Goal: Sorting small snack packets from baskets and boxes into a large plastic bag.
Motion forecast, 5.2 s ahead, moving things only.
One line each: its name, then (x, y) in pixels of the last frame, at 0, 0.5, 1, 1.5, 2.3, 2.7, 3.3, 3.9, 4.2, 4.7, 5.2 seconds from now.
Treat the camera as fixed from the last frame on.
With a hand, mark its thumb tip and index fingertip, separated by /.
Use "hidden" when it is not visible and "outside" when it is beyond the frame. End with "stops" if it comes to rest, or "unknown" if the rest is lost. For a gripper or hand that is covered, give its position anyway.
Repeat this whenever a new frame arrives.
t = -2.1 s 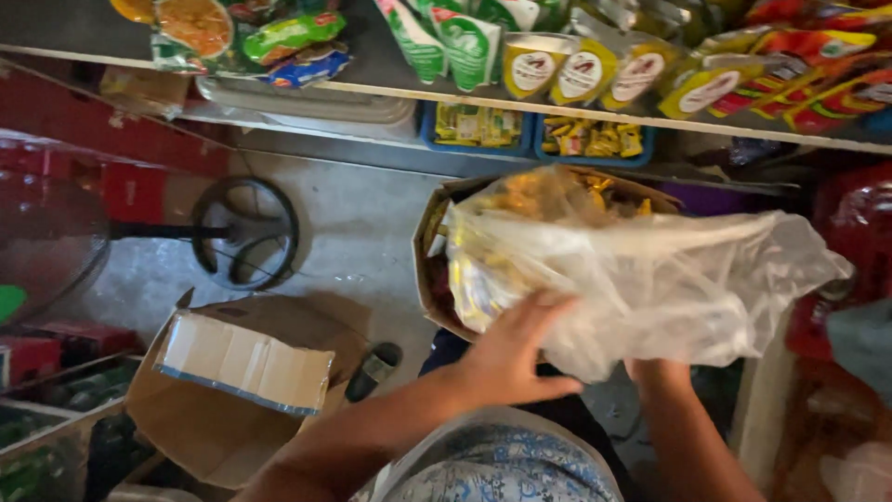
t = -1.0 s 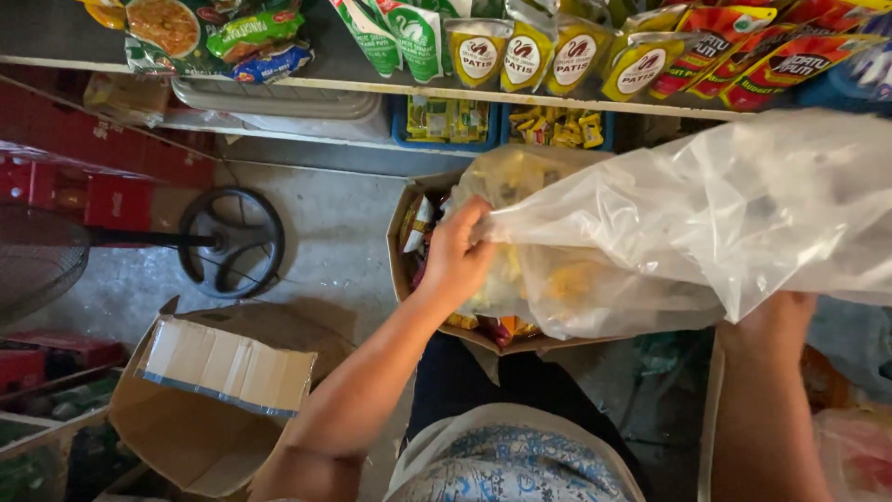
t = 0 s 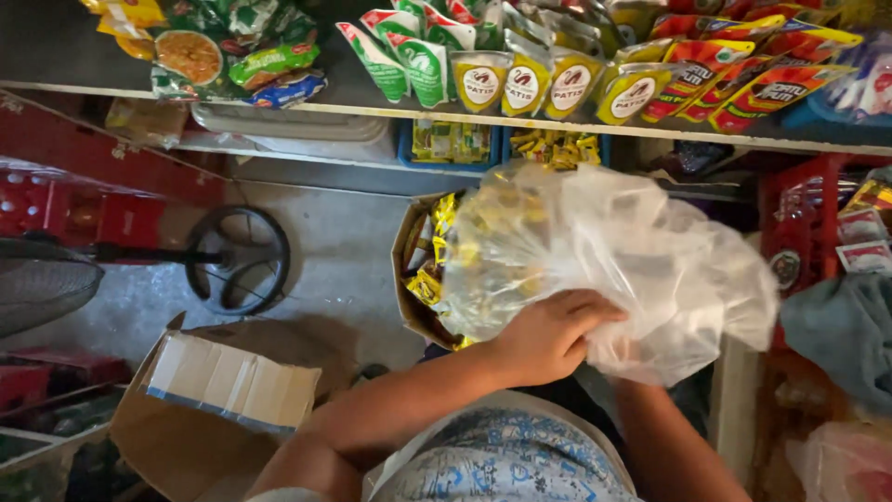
large clear plastic bag: (613, 272) (715, 264) (586, 304) (514, 375) (573, 358) (589, 331) (651, 361) (645, 312) (713, 250) (818, 217) (802, 219)
left hand: (587, 340)/(622, 312) (488, 296)/(491, 235) (456, 192)/(451, 198) (540, 314)/(528, 291) (465, 86)/(483, 145) (596, 216)/(605, 222) (730, 269)/(743, 217) (650, 196)/(628, 175) (681, 41)/(686, 7) outside outside
right hand: (683, 262)/(681, 229) (783, 293)/(760, 268) (690, 338)/(686, 351) (555, 320)/(597, 285) (781, 193)/(777, 149) (647, 269)/(754, 159) (742, 231)/(738, 258) (843, 169)/(862, 84) outside unknown

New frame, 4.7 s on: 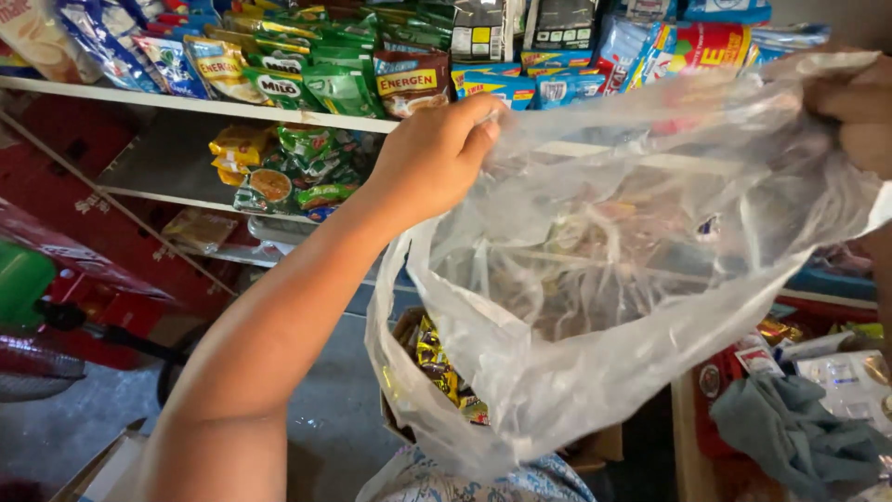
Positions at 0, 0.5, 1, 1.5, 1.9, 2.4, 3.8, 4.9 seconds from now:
large clear plastic bag: (613, 258) (633, 277) (677, 310) (624, 386) (638, 395) (610, 416) (506, 318) (549, 365)
left hand: (495, 131)/(497, 120) (514, 128)/(532, 96) (497, 151)/(513, 122) (527, 207)/(553, 187) (543, 276)/(574, 264) (532, 294)/(535, 270) (454, 292)/(456, 305) (413, 255)/(410, 253)

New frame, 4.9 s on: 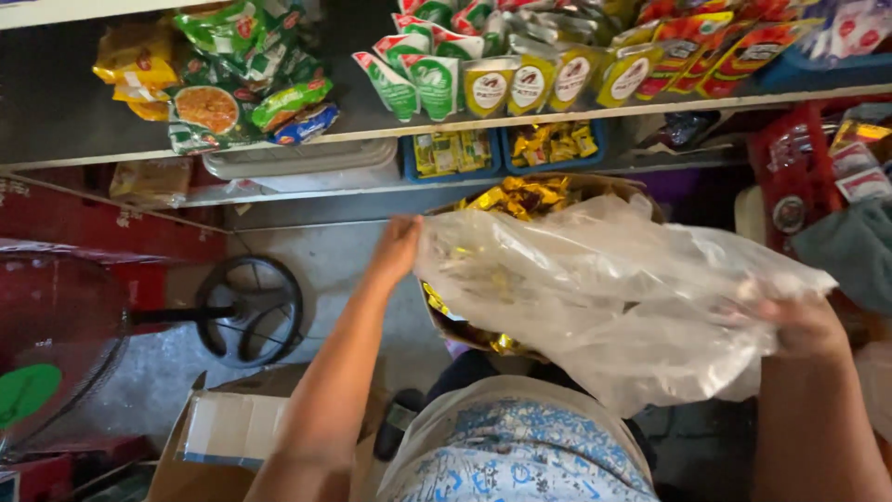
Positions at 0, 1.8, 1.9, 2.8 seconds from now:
large clear plastic bag: (613, 300) (745, 271) (758, 284) outside
left hand: (414, 214)/(409, 209) (668, 254)/(660, 215) (685, 253)/(686, 223) outside

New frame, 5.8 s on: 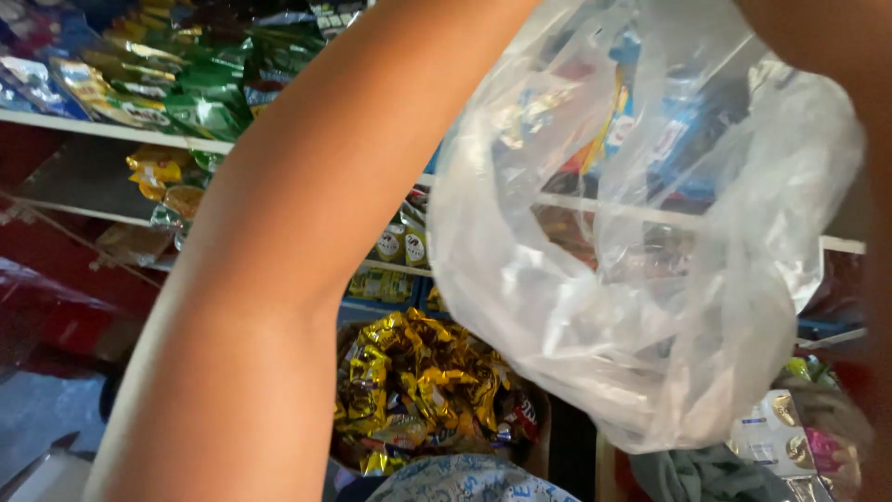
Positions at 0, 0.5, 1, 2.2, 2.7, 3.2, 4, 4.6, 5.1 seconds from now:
large clear plastic bag: hidden hidden (572, 378) hidden (495, 339) (549, 371) (525, 388) (514, 378) (515, 376)

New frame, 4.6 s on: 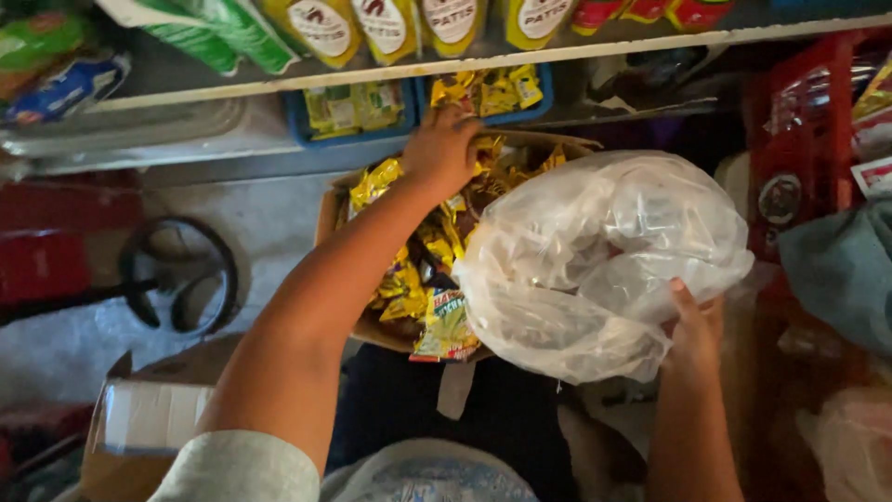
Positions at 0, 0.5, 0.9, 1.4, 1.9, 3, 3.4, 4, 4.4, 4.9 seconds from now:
large clear plastic bag: (606, 265) (606, 255) (599, 254) (603, 244) (602, 259) (589, 254) (591, 261) (599, 260) stops
yellow and brown snack packet: hidden hidden hidden (533, 164) (611, 260) (576, 273) stops
yellow snack packet with white label: (346, 291) (346, 291) (346, 291) (346, 291) (346, 291) (346, 291) (346, 291) (346, 291) (374, 295) (378, 276)
left hand: (474, 153)/(484, 134) (484, 100)/(505, 79) (495, 120)/(491, 72) (488, 204)/(491, 199) (586, 293)/(590, 293) (513, 212)/(554, 182) (504, 248)/(521, 222) (349, 301)/(366, 257) (348, 301)/(354, 284) (341, 251)/(340, 242)
right hand: (674, 283)/(701, 251) (642, 276)/(758, 250) (649, 256)/(745, 230) (641, 254)/(750, 222) (690, 306)/(745, 250) (564, 317)/(568, 271) (581, 264)/(580, 238) (399, 306)/(394, 281) (375, 317)/(387, 270) (374, 291)/(385, 256)

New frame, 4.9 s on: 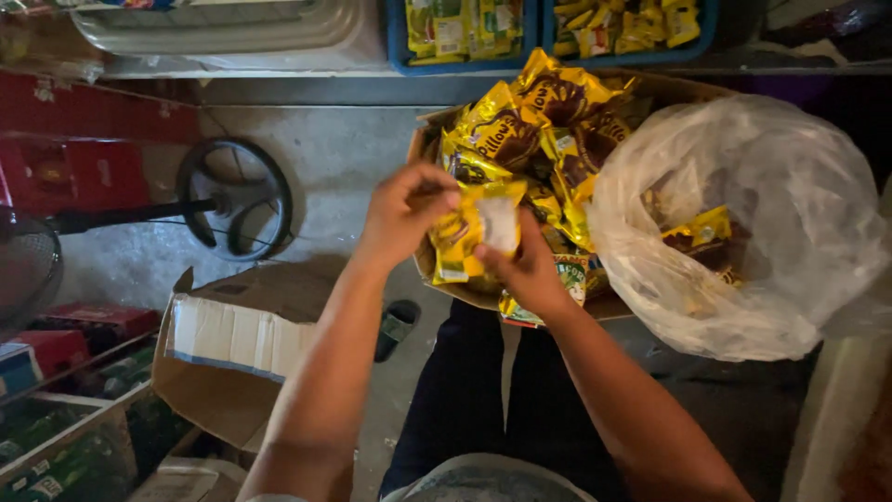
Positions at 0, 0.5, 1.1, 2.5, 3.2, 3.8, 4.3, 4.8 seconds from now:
large clear plastic bag: (736, 226) (736, 226) (736, 226) (736, 226) (736, 226) (736, 226) (719, 235) (712, 241)
yellow snack packet with white label: (477, 230) (680, 216) (686, 246) (707, 249) (707, 249) hidden hidden hidden
yellow Pillows snack packets bunch: (477, 167) (477, 167) (477, 167) (464, 197) (685, 194) (749, 252) (720, 240) (705, 245)
left hand: (454, 200)/(450, 188) (658, 258)/(621, 199) (668, 240)/(635, 175) (477, 232)/(433, 200) (645, 228)/(631, 175) (720, 187)/(696, 176) (676, 242)/(683, 173) (660, 266)/(671, 222)
right hand: (480, 249)/(493, 209) (708, 244)/(734, 215) (728, 244)/(744, 212) (480, 227)/(500, 205) (672, 215)/(719, 185) (748, 239)/(781, 206) (745, 233)/(761, 199) (678, 265)/(711, 204)

